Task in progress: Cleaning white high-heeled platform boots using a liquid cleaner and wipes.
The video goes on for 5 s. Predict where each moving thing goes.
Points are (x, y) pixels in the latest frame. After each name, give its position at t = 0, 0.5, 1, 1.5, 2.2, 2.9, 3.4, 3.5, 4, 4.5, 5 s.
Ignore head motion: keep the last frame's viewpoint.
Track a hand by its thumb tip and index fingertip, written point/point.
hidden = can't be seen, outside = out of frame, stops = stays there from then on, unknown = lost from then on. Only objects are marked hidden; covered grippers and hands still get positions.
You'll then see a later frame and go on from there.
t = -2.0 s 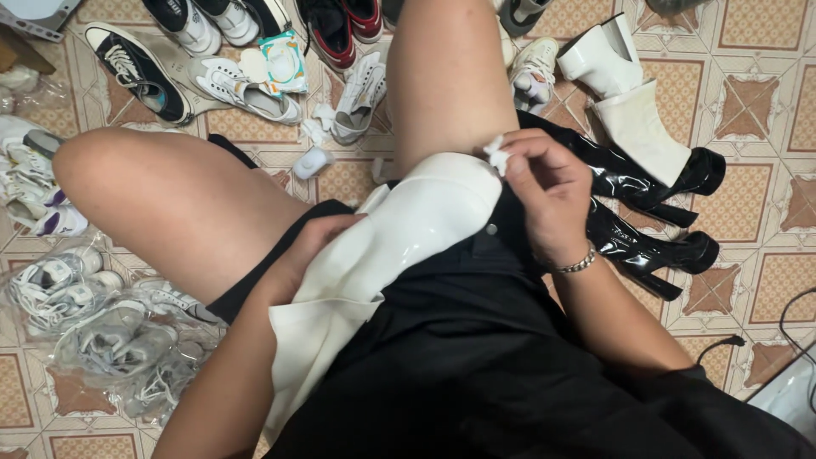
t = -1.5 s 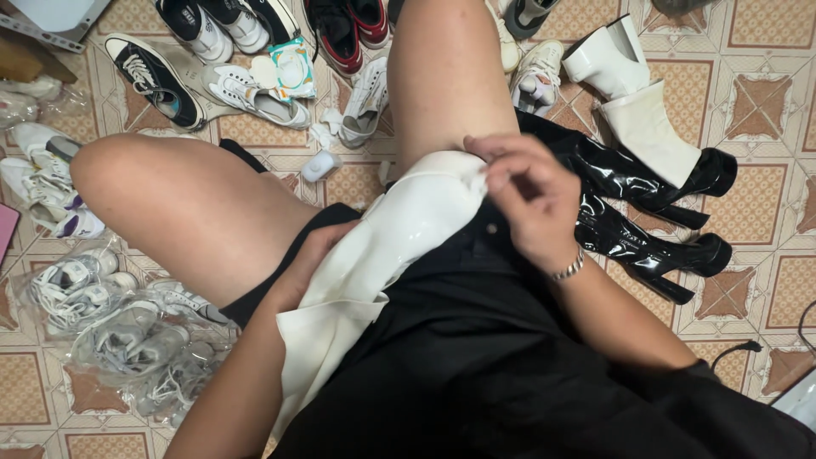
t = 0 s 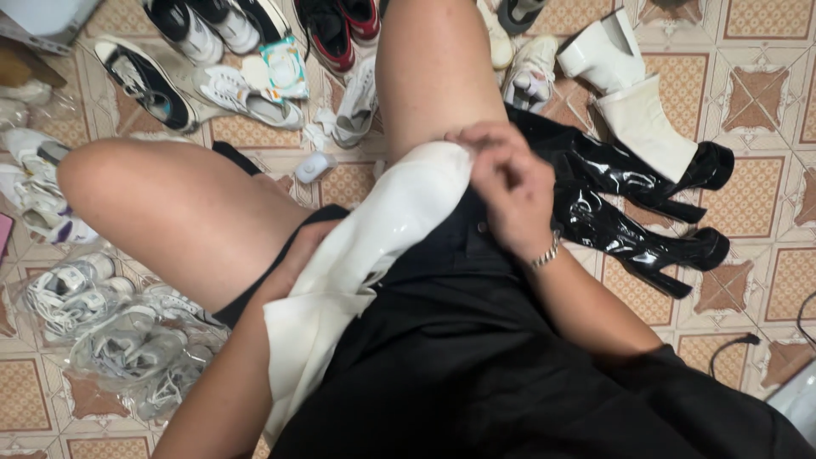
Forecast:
tall white platform boot: (347, 259) (361, 275) (342, 261) (347, 267) (357, 272) (375, 280) (391, 286) (391, 286) (356, 276) (342, 267) (341, 265)
small crumpled white wipe: (469, 153) (471, 184) (404, 129) (391, 139) (416, 141) (401, 151) (379, 235) (393, 202) (403, 222) (410, 167) (395, 209)
left hand: (339, 228)/(360, 233) (327, 228)/(339, 214) (330, 221)/(378, 219) (354, 221)/(405, 213) (374, 237)/(403, 238) (365, 218)/(402, 229) (340, 210)/(368, 211) (344, 212)/(371, 211) (359, 221)/(398, 209) (363, 235)/(406, 210) (333, 270)/(395, 250)
right hand: (479, 169)/(477, 168) (473, 185)/(470, 183) (423, 128)/(420, 122) (396, 152)/(397, 150) (409, 166)/(410, 166) (398, 177)/(400, 175) (396, 205)/(396, 201) (396, 194)/(398, 190) (417, 198)/(420, 198) (413, 180)/(416, 179) (409, 187)/(409, 187)

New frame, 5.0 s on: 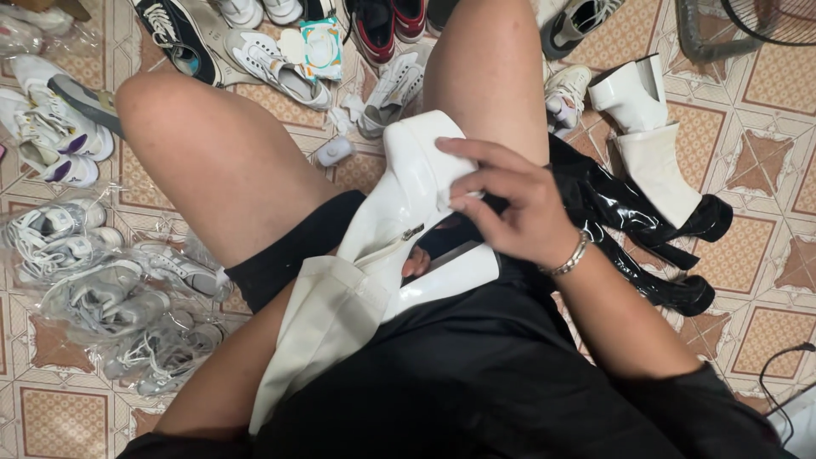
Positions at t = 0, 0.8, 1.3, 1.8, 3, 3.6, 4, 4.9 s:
tall white platform boot: (370, 249) (384, 261) (374, 249) (365, 225) (380, 254) (331, 287) (322, 296) (325, 294)
small crumpled white wipe: (446, 203) (491, 144) (425, 233) (488, 177) (443, 193) (406, 214) (387, 240) (355, 227)
left hand: (362, 253)/(426, 243) (371, 253)/(433, 245) (377, 229)/(446, 216) (348, 195)/(434, 155) (367, 198)/(373, 177) (371, 327)/(260, 247) (352, 366)/(258, 248) (363, 365)/(254, 246)
right hand: (465, 183)/(465, 183) (477, 150)/(477, 152) (448, 217)/(448, 209) (495, 181)/(502, 174) (454, 192)/(460, 186) (409, 218)/(410, 214) (393, 242)/(394, 235) (357, 272)/(347, 268)

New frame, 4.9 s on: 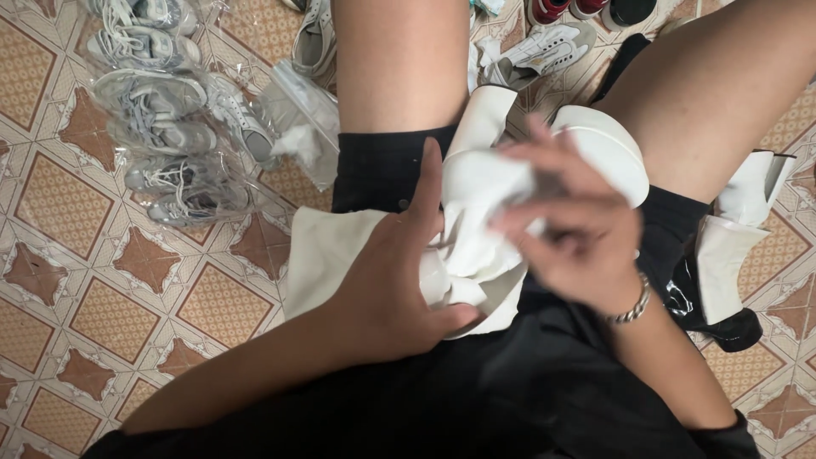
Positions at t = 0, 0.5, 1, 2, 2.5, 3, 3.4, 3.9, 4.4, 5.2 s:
tall white platform boot: (469, 229) (490, 244) (490, 215) (455, 165) (421, 153) (421, 157) (429, 152) (442, 142) (392, 173) (503, 180)
small crumpled white wipe: (518, 175) (512, 156) (609, 154) (760, 84) (513, 156) (478, 192) (548, 165) (633, 132) (716, 99) hidden
left hand: (471, 316)/(421, 148) (476, 335)/(452, 193) (467, 306)/(468, 191) (439, 106)/(458, 99) (368, 114)/(399, 118) (374, 116)/(410, 118) (379, 112)/(418, 116) (388, 96)/(433, 108) (452, 87)/(500, 103) (527, 84)/(561, 89)
right hand: (505, 222)/(503, 213) (511, 170)/(508, 166) (605, 162)/(610, 160) (761, 92)/(752, 90) (512, 167)/(519, 156) (496, 182)/(498, 184) (512, 171)/(516, 170) (503, 182)/(511, 177) (709, 110)/(721, 104) (596, 158)/(570, 114)

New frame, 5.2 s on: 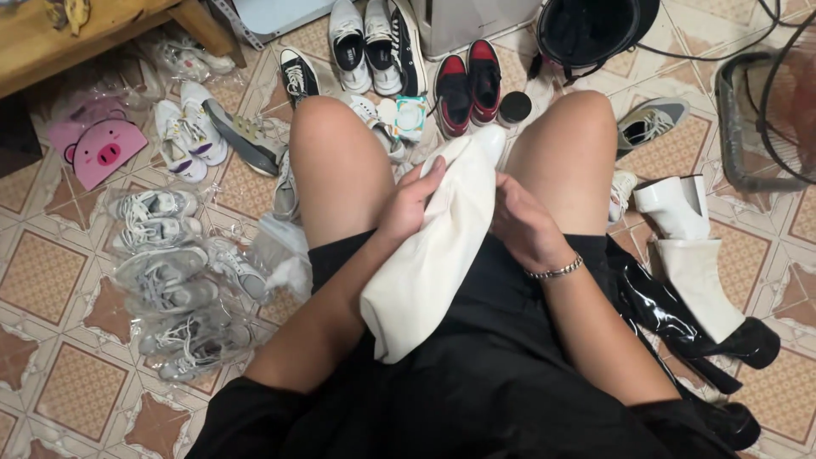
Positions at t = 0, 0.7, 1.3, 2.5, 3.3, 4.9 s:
tall white platform boot: (446, 229) (475, 259) (740, 120) outside (477, 4) hidden
left hand: (440, 161)/(466, 160) (422, 221)/(433, 207) unknown
right hand: (501, 197)/(479, 175) (525, 260)/(523, 250) outside (511, 108)/(513, 55) (547, 62)/(521, 82) unknown

